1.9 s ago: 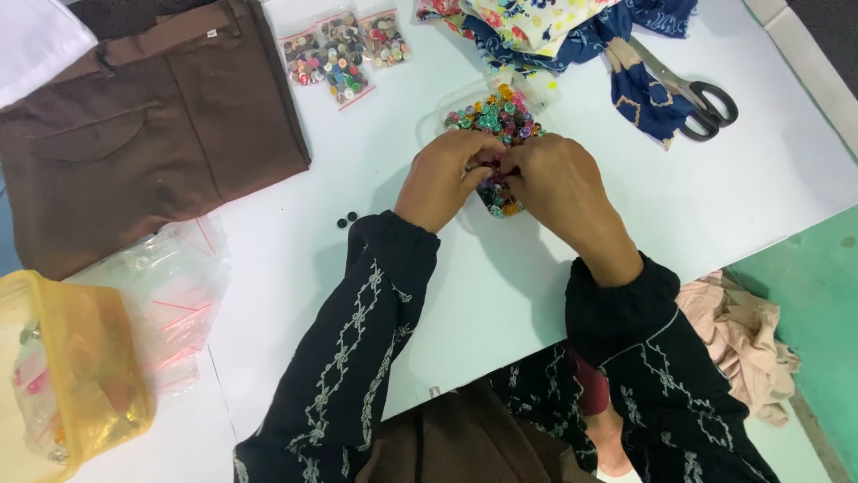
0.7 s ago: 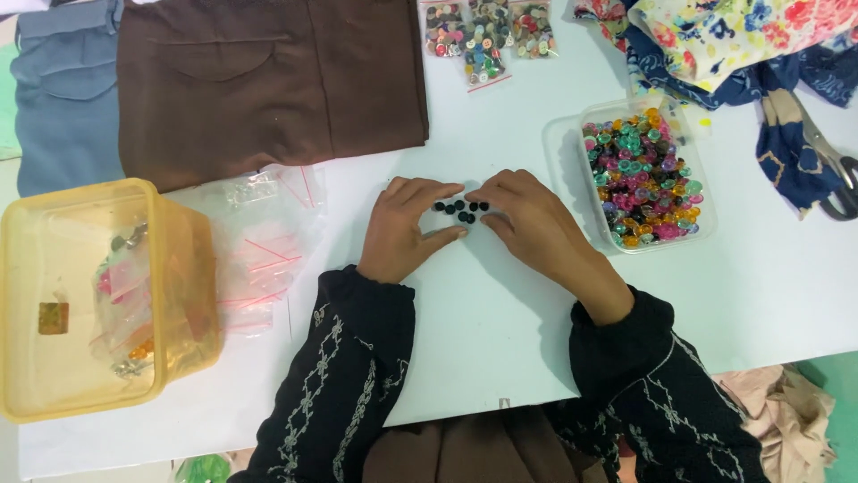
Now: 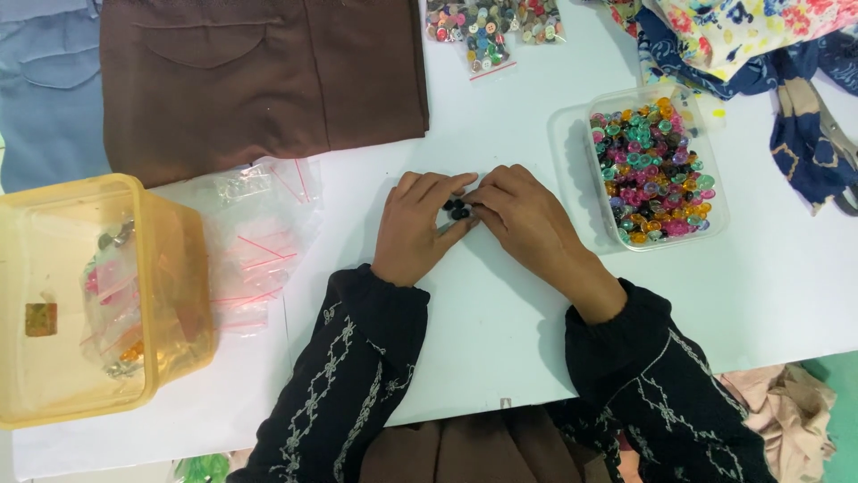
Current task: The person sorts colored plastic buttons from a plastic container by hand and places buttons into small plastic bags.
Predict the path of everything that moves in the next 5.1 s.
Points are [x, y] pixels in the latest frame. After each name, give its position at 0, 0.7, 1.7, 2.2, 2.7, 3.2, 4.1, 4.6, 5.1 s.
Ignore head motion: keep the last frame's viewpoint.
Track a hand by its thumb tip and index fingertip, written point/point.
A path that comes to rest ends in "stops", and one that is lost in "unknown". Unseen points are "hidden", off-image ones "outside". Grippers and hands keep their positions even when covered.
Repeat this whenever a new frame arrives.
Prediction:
bunch of black buttons: [457, 209] [460, 206] [446, 207] [445, 209] [440, 204] [474, 202] [470, 204] [470, 206] [463, 216]
left hand: [471, 217]/[475, 177] [471, 219]/[479, 178] [452, 222]/[451, 178] [444, 225]/[445, 177] [442, 221]/[444, 176] [450, 214]/[455, 182] [462, 224]/[464, 180] [460, 224]/[462, 180] [453, 234]/[448, 197]
right hand: [476, 207]/[470, 202] [488, 206]/[483, 199] [467, 207]/[462, 202] [457, 217]/[450, 204] [457, 207]/[452, 205] [500, 202]/[487, 184] [490, 211]/[482, 187] [484, 214]/[475, 186] [480, 220]/[470, 181]

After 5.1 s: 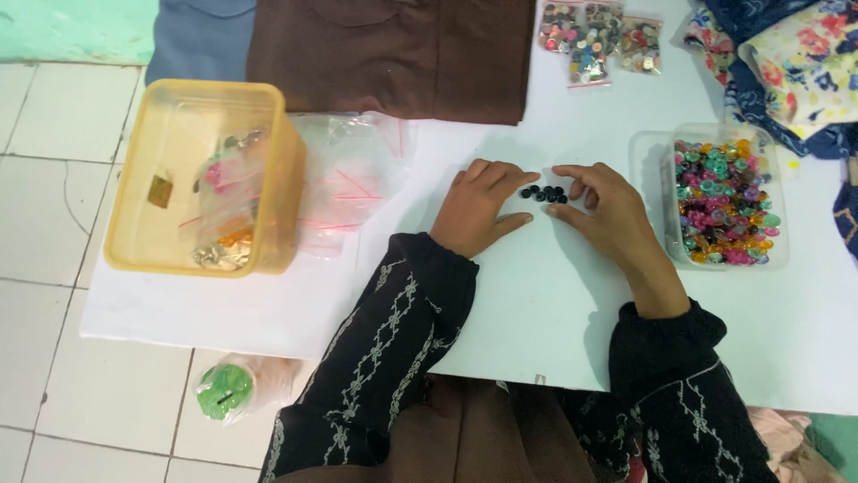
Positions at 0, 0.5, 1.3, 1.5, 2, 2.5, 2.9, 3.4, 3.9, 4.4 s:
small clear zip bag with red seal: hidden hidden [356, 183] [420, 176] [511, 178] [512, 176] [511, 174] [512, 176] [513, 188] [500, 193]
left hand: [528, 213]/[535, 177] [365, 196]/[363, 154] [338, 199]/[318, 151] [363, 193]/[342, 153] [507, 175]/[506, 165] [501, 180]/[503, 172] [503, 181]/[501, 175] [510, 184]/[514, 168] [507, 187]/[506, 181] [508, 196]/[494, 189]
right hand: [554, 208]/[554, 171] [470, 210]/[465, 178] [380, 176]/[375, 173] [442, 174]/[432, 173] [520, 178]/[511, 174] [530, 173]/[520, 172] [520, 181]/[526, 160] [529, 176]/[521, 169] [535, 172]/[525, 167] [514, 186]/[511, 183]

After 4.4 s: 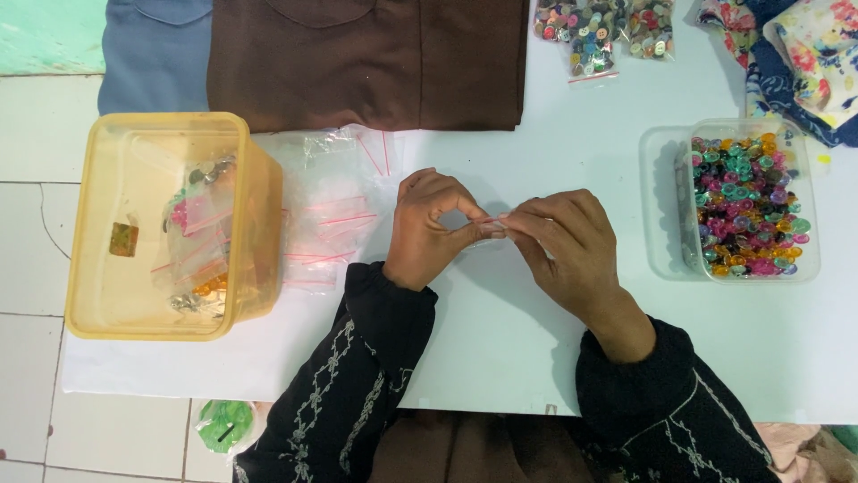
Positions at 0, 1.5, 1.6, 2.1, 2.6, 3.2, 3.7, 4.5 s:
small clear zip bag with red seal: [493, 227] [476, 209] [477, 215] [472, 205] [479, 214] [491, 219] [472, 203] [468, 200]
bunch of black buttons: [564, 202] [564, 202] [564, 202] [554, 205] [543, 208] stops
left hand: [502, 227]/[487, 219] [498, 221]/[497, 174] [501, 220]/[502, 184] [494, 205]/[488, 174] [508, 226]/[504, 183] [516, 235]/[514, 193] [501, 215]/[494, 174] [497, 214]/[485, 167]
right hand: [509, 219]/[505, 219] [490, 235]/[482, 215] [486, 240]/[479, 217] [498, 240]/[490, 206] [566, 216]/[547, 197] [534, 210]/[529, 200] [562, 201]/[547, 183] [556, 219]/[549, 196]

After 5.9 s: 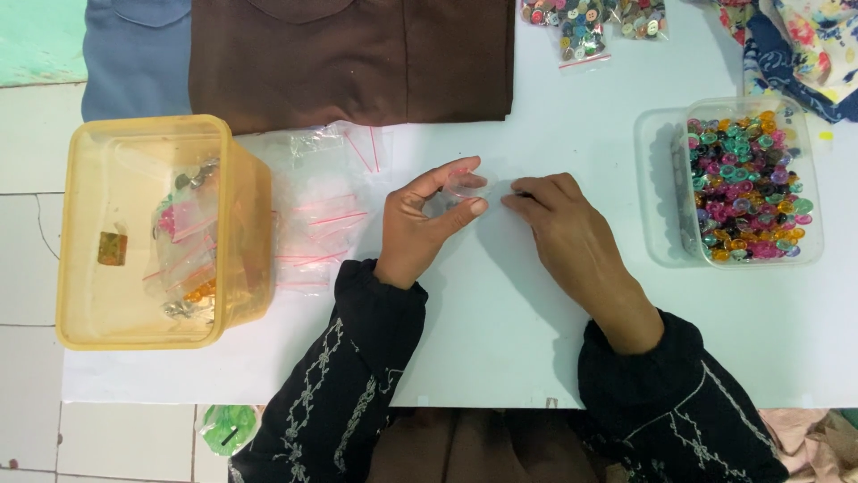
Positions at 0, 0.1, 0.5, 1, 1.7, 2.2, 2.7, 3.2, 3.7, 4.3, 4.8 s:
small clear zip bag with red seal: [459, 196] [459, 196] [470, 205] [482, 213] [461, 202] [476, 214] [489, 204] [518, 188] [496, 208] [490, 223] [491, 222]
bunch of black buttons: [520, 195] [520, 197] [524, 208] hidden hidden [455, 220] [479, 222] [505, 203] [492, 224] [485, 242] [486, 240]
left hand: [489, 207]/[476, 162] [490, 207]/[477, 162] [503, 221]/[490, 174] [515, 230]/[505, 181] [495, 214]/[481, 165] [511, 228]/[498, 178] [507, 230]/[490, 165] [498, 214]/[484, 166] [492, 201]/[504, 176] [483, 202]/[495, 190] [497, 208]/[499, 204]
right hand: [531, 213]/[513, 205] [528, 213]/[515, 208] [538, 200]/[528, 195] [520, 205]/[510, 205] [526, 211]/[514, 205] [504, 214]/[503, 202] [518, 205]/[517, 197] [549, 183]/[559, 154] [517, 206]/[507, 171] [508, 200]/[511, 201] [509, 204]/[513, 207]

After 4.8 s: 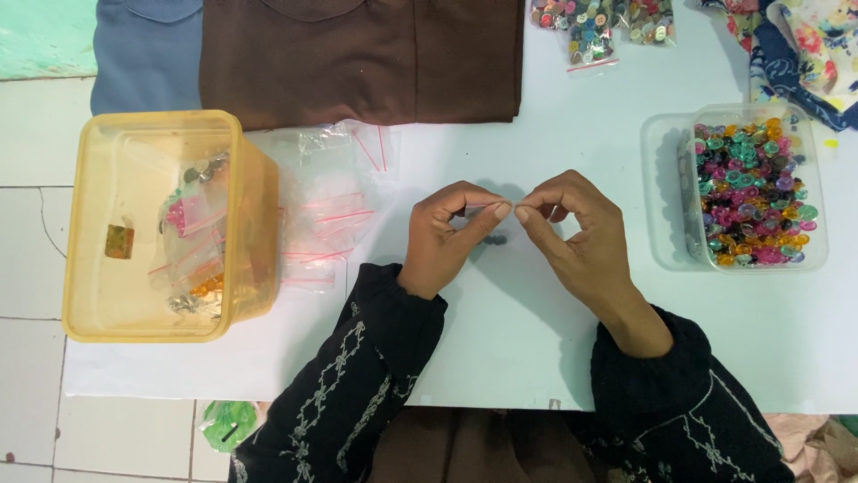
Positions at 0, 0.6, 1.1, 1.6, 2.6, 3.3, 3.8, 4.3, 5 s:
small clear zip bag with red seal: [499, 223] [502, 212] [502, 212] [533, 173] [519, 175] [511, 199] [510, 204] [486, 229] [147, 290]
bunch of black buttons: [493, 240] [495, 228] [494, 229] [504, 198] [501, 197] [505, 225] [505, 223] [481, 251] [138, 291]
left hand: [505, 208]/[507, 205] [496, 196]/[499, 190] [494, 195]/[496, 191] [509, 214]/[503, 183] [503, 211]/[493, 170] [499, 205]/[504, 191] [494, 194]/[507, 191] [473, 237]/[484, 225] [94, 278]/[134, 277]
right hand: [517, 204]/[520, 208] [524, 195]/[526, 199] [518, 205]/[521, 198] [555, 175]/[548, 179] [521, 200]/[528, 195] [517, 206]/[523, 196] [524, 200]/[526, 192] [509, 206]/[510, 199] [190, 292]/[171, 304]

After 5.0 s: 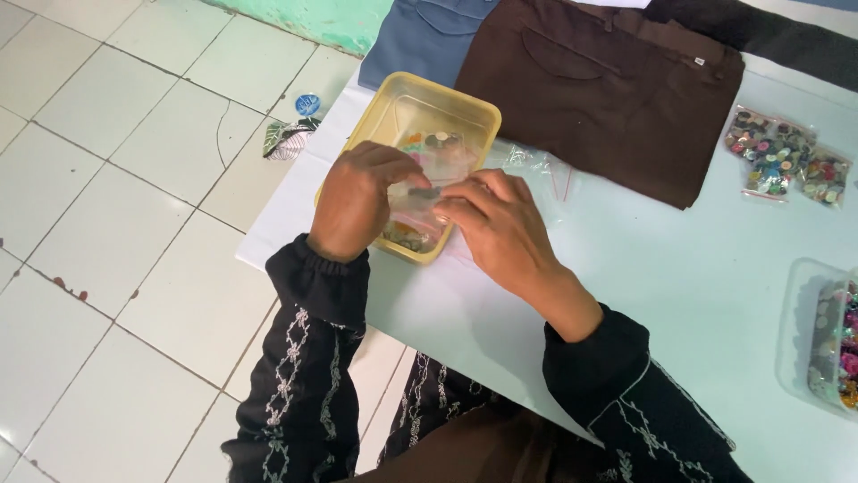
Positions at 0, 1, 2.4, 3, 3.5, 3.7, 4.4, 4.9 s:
left hand: [396, 170]/[427, 182] [436, 211]/[442, 175] outside outside outside outside outside outside
right hand: [457, 212]/[443, 213] [467, 223]/[442, 221] outside outside outside outside outside outside

